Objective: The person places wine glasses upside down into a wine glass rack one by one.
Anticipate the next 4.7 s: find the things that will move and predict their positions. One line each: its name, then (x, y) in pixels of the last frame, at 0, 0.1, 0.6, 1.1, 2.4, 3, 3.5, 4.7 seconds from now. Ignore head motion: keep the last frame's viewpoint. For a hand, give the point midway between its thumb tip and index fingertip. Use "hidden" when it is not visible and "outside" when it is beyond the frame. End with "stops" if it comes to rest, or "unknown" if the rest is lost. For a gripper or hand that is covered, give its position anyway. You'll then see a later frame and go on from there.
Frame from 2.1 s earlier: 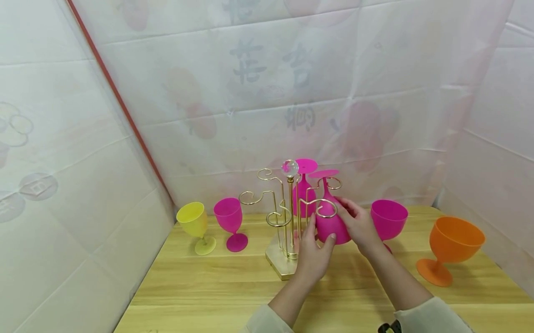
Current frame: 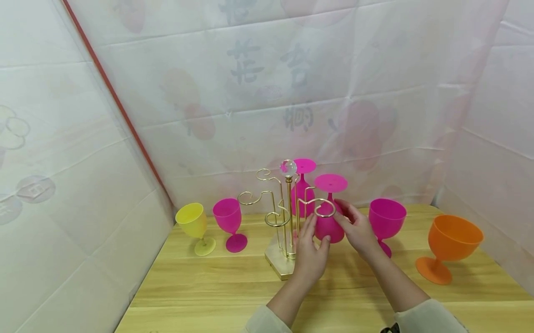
left hand: (328, 225) (328, 226) (322, 236) (278, 228) (285, 229) (285, 229) (285, 230) (289, 232)
right hand: (339, 207) (339, 206) (339, 205) (339, 206) (327, 230) (304, 228) (302, 229) (309, 228)

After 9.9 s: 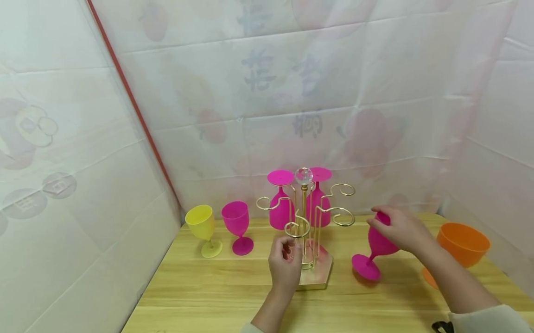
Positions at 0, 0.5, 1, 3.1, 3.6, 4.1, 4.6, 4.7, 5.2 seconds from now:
pink plastic wine glass: (381, 241) (368, 252) (366, 254) (337, 255) (336, 255) (336, 255) (339, 255) (340, 255) (349, 258)
left hand: (301, 246) (308, 252) (311, 253) (339, 259) (338, 258) (338, 259) (337, 253) (338, 253) (348, 254)
right hand: (376, 217) (371, 223) (379, 228) (352, 245) (355, 238) (344, 250) (347, 252) (347, 253) (361, 252)

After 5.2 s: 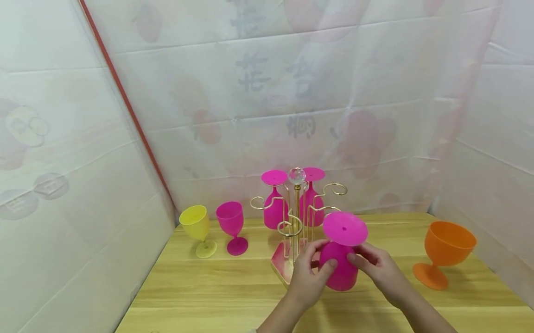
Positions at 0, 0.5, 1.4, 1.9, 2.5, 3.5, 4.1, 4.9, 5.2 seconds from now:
pink plastic wine glass: (340, 256) (348, 248) (344, 225) (340, 222) (339, 222) (343, 220) (342, 222) (337, 221) (336, 221)
left hand: (339, 253) (348, 242) (345, 224) (339, 221) (339, 221) (345, 219) (342, 221) (337, 222) (336, 222)
right hand: (352, 250) (360, 243) (351, 216) (345, 214) (345, 213) (350, 211) (351, 214) (345, 216) (344, 215)

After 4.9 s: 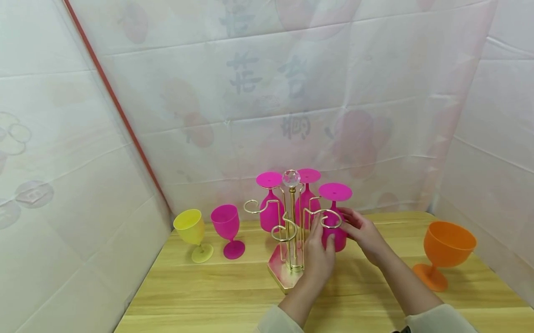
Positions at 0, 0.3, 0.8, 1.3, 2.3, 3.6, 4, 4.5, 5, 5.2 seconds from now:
left hand: (333, 224) (333, 225) (333, 229) (331, 235) (291, 238) (296, 242) stops
right hand: (343, 218) (341, 217) (340, 217) (340, 218) (339, 218) (350, 217) (351, 222) (323, 233) (308, 236) (308, 238)

